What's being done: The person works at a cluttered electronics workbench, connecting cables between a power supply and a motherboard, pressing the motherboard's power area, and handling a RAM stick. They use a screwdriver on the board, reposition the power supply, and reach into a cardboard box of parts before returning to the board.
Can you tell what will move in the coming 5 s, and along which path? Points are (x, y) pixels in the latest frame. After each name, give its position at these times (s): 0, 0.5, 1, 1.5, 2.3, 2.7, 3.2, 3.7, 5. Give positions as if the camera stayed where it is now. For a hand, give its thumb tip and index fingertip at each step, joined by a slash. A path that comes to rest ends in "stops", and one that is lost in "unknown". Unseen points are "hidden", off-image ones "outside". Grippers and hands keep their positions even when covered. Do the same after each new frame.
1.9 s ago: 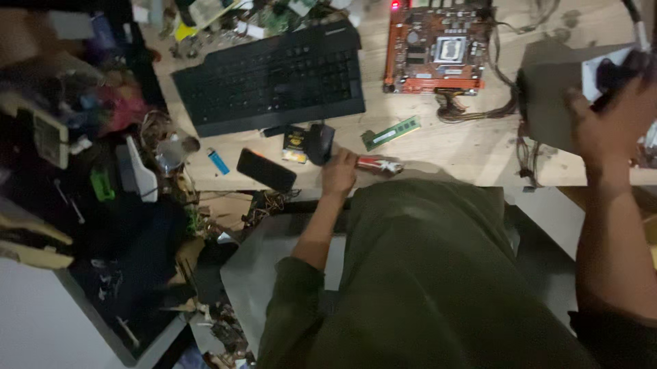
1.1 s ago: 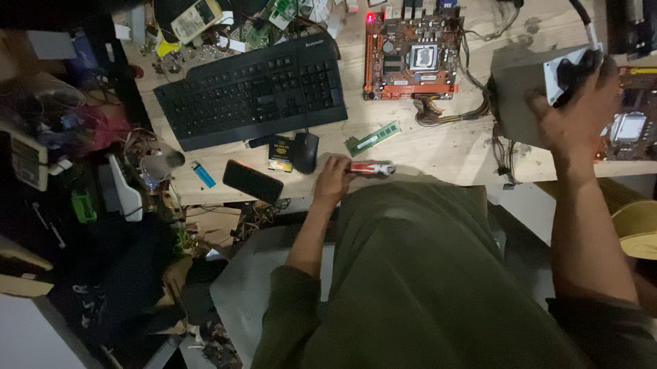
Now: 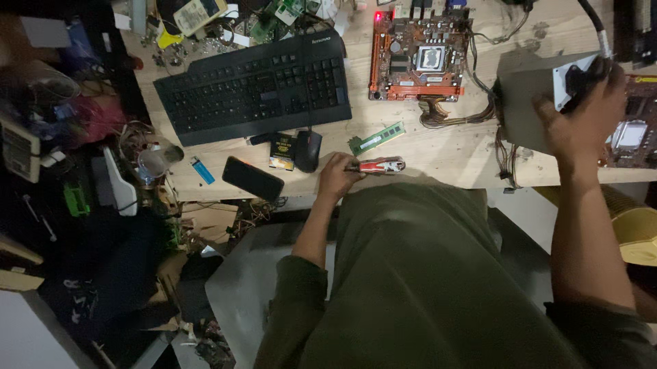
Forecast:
red and white screwdriver: (376, 166) (375, 165) (375, 165) (375, 164) (390, 167) (392, 167) stops
green RAM stick: (378, 138) (378, 138) (378, 138) (378, 138) (378, 138) (378, 138) (378, 138) (378, 138) (429, 129)
left hand: (363, 177)/(357, 163) (363, 177)/(355, 163) (364, 176)/(355, 162) (364, 175)/(357, 163) (375, 176)/(373, 164) (446, 157)/(443, 129) (540, 115)/(566, 59) (538, 116)/(565, 66) (400, 104)/(411, 101)
right hand: (544, 111)/(604, 71) (541, 109)/(601, 68) (541, 112)/(601, 71) (545, 113)/(601, 71) (541, 109)/(596, 70) (561, 93)/(609, 61) (585, 84)/(569, 80) (590, 79)/(574, 80) (435, 154)/(443, 145)

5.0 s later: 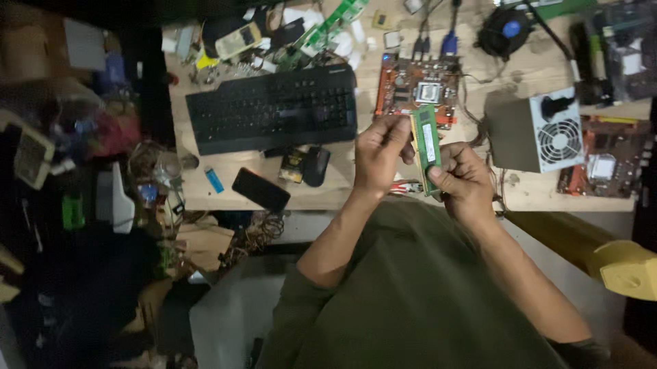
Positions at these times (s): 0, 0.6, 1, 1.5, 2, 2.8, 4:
green RAM stick: (427, 149) (438, 178) (491, 188) (472, 132) (416, 124) stops
left hand: (404, 123)/(413, 123) (429, 146)/(429, 152) (466, 221)/(456, 225) (381, 143)/(378, 136) (393, 128)/(390, 121) stops
right hand: (433, 168)/(440, 162) (443, 187)/(445, 184) (501, 197)/(499, 199) (471, 142)/(477, 132) (442, 134)/(439, 125) (444, 141)/(437, 128) (431, 142)/(430, 126)

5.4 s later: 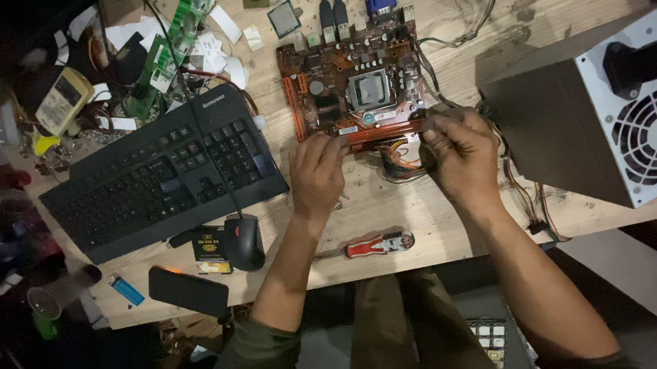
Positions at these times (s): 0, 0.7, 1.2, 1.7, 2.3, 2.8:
orange motherboard with LED: (354, 90) (355, 89) (354, 90) (354, 91) (364, 82) (368, 87)
left hand: (343, 150)/(341, 138) (343, 147)/(341, 139) (339, 147)/(339, 138) (341, 147)/(343, 134) (352, 138)/(351, 139) (350, 150)/(359, 140)
right hand: (426, 134)/(425, 128) (431, 128)/(430, 119) (427, 129)/(428, 123) (436, 148)/(425, 124) (415, 144)/(421, 127) (418, 153)/(419, 139)

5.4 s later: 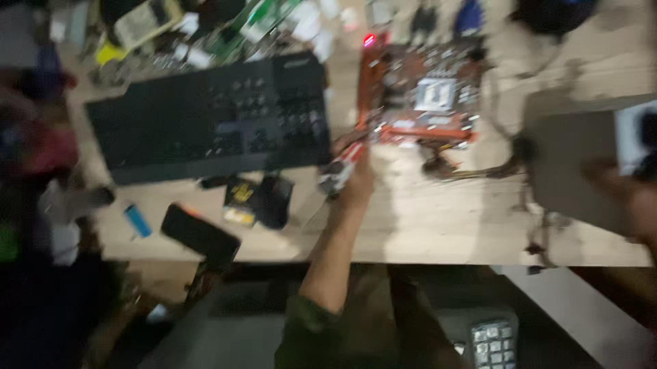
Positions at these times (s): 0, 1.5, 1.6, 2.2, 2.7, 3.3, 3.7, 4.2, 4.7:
red and white screwdriver: (347, 162) (310, 171) (310, 172) (310, 172) (311, 172) (311, 167) stops
left hand: (366, 142)/(365, 137) (338, 150)/(323, 148) (339, 151)/(324, 149) (337, 151)/(323, 149) (337, 151)/(324, 149) (338, 149)/(327, 148) (345, 145)/(332, 143) stops
right hand: (575, 178)/(633, 149) (570, 176)/outside (570, 177)/outside (572, 178)/outside (569, 178)/outside (574, 174)/outside (571, 169)/(582, 138) (570, 166)/(588, 132) (572, 167)/(588, 134)

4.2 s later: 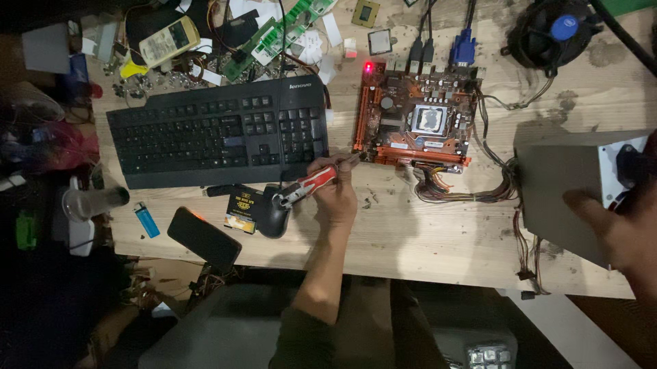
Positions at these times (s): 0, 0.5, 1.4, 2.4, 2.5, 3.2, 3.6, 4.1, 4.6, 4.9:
red and white screwdriver: (313, 182) (313, 181) (313, 180) (313, 181) (313, 181) (313, 181) (312, 183) (315, 183) (326, 184) (329, 182)
orange motherboard with LED: (417, 117) (417, 117) (417, 117) (417, 117) (417, 117) (417, 117) (417, 117) (417, 117) (429, 122) (430, 123)
left hand: (346, 163)/(334, 160) (347, 161)/(337, 160) (346, 162)/(334, 159) (346, 164)/(334, 161) (347, 163)/(335, 160) (348, 164)/(336, 160) (347, 165)/(334, 161) (350, 166)/(336, 163) (362, 168)/(355, 165) (363, 168)/(356, 165)
right hand: (567, 197)/(586, 164) (569, 198)/(586, 167) (566, 198)/(578, 179) (566, 201)/(575, 178) (566, 203)/(575, 182) (569, 201)/(581, 180) (567, 203)/(574, 188) (566, 202)/(572, 193) (568, 205)/(573, 192) (601, 199)/(602, 191)

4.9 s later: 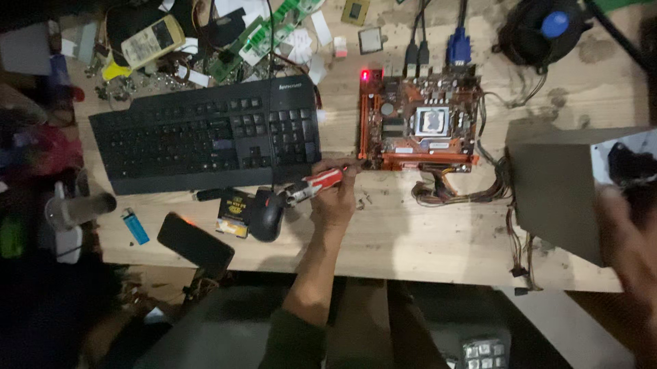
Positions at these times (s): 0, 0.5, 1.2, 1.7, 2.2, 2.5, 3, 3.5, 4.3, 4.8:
red and white screwdriver: (320, 182) (324, 186) (332, 186) (331, 185) (326, 180) (323, 181) (321, 181) (320, 181) (318, 202) (307, 186)
grey power supply unit: (580, 193) (568, 198) (568, 198) (568, 198) (568, 198) (575, 189) (572, 192) (570, 191) (565, 183) (549, 185)
left hand: (355, 167)/(347, 165) (360, 169)/(350, 166) (366, 173)/(359, 169) (365, 170)/(360, 168) (362, 165)/(358, 164) (360, 168)/(350, 168) (357, 168)/(349, 164) (356, 170)/(347, 166) (334, 222)/(328, 212) (311, 211)/(301, 190)
right hand: (588, 194)/(589, 186) (473, 83)/(450, 39) (460, 93)/(448, 52) (459, 92)/(444, 44) (580, 218)/(616, 206) (590, 201)/(612, 207) (560, 205)/(592, 176) (560, 205)/(570, 198) (544, 206)/(643, 161) outside

